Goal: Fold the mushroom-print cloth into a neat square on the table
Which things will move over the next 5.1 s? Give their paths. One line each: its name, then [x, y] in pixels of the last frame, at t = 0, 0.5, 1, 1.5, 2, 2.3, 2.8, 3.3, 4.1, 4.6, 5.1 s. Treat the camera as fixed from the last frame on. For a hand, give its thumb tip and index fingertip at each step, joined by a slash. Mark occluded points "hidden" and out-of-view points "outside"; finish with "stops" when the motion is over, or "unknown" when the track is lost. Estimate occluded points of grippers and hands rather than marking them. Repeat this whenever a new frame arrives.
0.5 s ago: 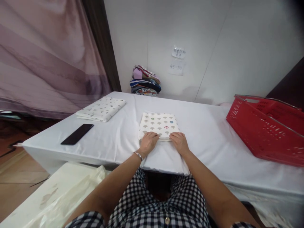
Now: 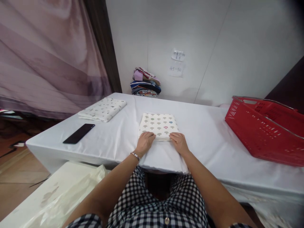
left hand: [154, 138]/[157, 137] [146, 136]/[147, 137] [156, 134]/[154, 129] [155, 133]/[154, 129] [155, 129]/[152, 124] [156, 128]/[153, 123] [152, 122]/[147, 118] [152, 122]/[148, 118] [142, 125]/[141, 128] [146, 126]/[142, 127] [141, 126]/[142, 130]
right hand: [172, 138]/[168, 136] [173, 138]/[170, 137] [172, 136]/[169, 135] [159, 130]/[161, 125] [161, 127]/[163, 122] [164, 126]/[166, 121] [164, 122]/[166, 118] [161, 122]/[164, 118] [161, 132]/[162, 131] [157, 137]/[158, 132] [152, 132]/[152, 133]

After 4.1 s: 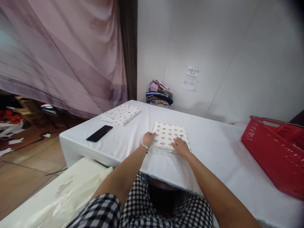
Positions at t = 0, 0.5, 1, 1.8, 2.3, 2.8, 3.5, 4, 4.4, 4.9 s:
mushroom-print white cloth: [171, 136] [171, 137] [171, 137] [170, 137] [171, 138] [170, 137] [170, 138] [177, 141] [179, 139] [183, 140]
left hand: [154, 133]/[153, 136] [158, 134]/[153, 135] [153, 134]/[153, 137] [154, 132]/[153, 136] [154, 133]/[153, 137] [152, 133]/[153, 137] [152, 134]/[151, 132] [156, 139]/[156, 135] [159, 136]/[161, 134] [171, 157]/[174, 154]
right hand: [173, 143]/[172, 141] [168, 147]/[169, 142] [164, 142]/[163, 142] [161, 134]/[164, 132] [161, 129]/[163, 127] [152, 133]/[150, 131] [184, 145]/[187, 140] [179, 142]/[177, 138] [170, 160]/[169, 149] [208, 155]/[200, 148]

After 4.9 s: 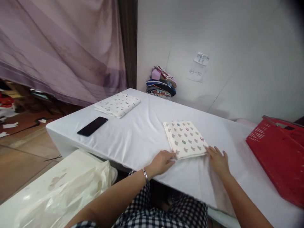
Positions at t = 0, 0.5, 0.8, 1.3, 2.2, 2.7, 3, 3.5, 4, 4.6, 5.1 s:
left hand: [172, 158]/[175, 155] [165, 138]/[166, 135] [164, 128]/[162, 122] [162, 123]/[164, 122] [178, 139]/[179, 134] [184, 143]/[184, 141] [185, 151]/[185, 144] [186, 154]/[187, 148] [186, 152]/[186, 148] [188, 150]/[187, 150] [193, 156]/[191, 150]
right hand: [211, 157]/[203, 148] [175, 157]/[176, 146] [174, 158]/[175, 145] [176, 158]/[176, 146] [176, 157]/[174, 146] [176, 158]/[175, 147] [201, 155]/[197, 148] [208, 147]/[208, 152] [208, 147]/[208, 150] [211, 147]/[211, 148] [208, 148]/[208, 148]

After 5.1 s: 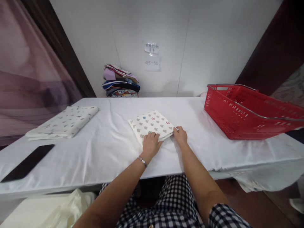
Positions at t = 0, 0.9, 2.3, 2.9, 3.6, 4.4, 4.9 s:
left hand: [162, 142]/[159, 137] [165, 136]/[163, 134] [165, 134]/[164, 134] [166, 137]/[165, 134] [156, 139]/[159, 137] [154, 143]/[154, 141] [159, 140]/[158, 137]

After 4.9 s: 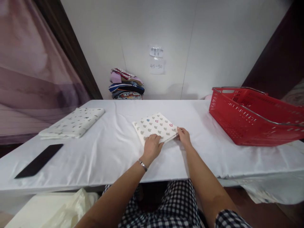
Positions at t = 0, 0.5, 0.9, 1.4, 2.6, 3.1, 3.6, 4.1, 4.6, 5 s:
left hand: [162, 143]/[161, 140] [172, 137]/[170, 136] [171, 136]/[169, 135] [171, 134]/[170, 135] [171, 138]/[170, 138] [158, 145]/[159, 144] [151, 149]/[150, 146] [151, 149]/[154, 145] [148, 140]/[148, 138] [149, 142]/[142, 136]

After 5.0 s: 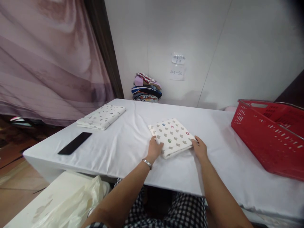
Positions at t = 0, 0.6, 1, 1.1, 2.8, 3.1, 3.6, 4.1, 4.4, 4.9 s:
mushroom-print white cloth: [171, 137] [176, 141] [175, 141] [169, 144] [174, 142] [176, 141] [176, 140] [176, 143] stops
left hand: [163, 146]/[157, 138] [153, 142]/[155, 134] [151, 141]/[155, 134] [148, 155]/[151, 145] [162, 144]/[157, 139] [157, 138]/[154, 135] [156, 133]/[156, 131] [154, 140]/[155, 140] stops
right hand: [194, 140]/[194, 136] [187, 159]/[185, 152] [188, 164]/[182, 156] [193, 163]/[185, 157] [191, 137]/[195, 127] [180, 136]/[180, 129] [182, 137]/[184, 132] [188, 133]/[190, 128] [178, 130]/[180, 125] [166, 129]/[169, 124]

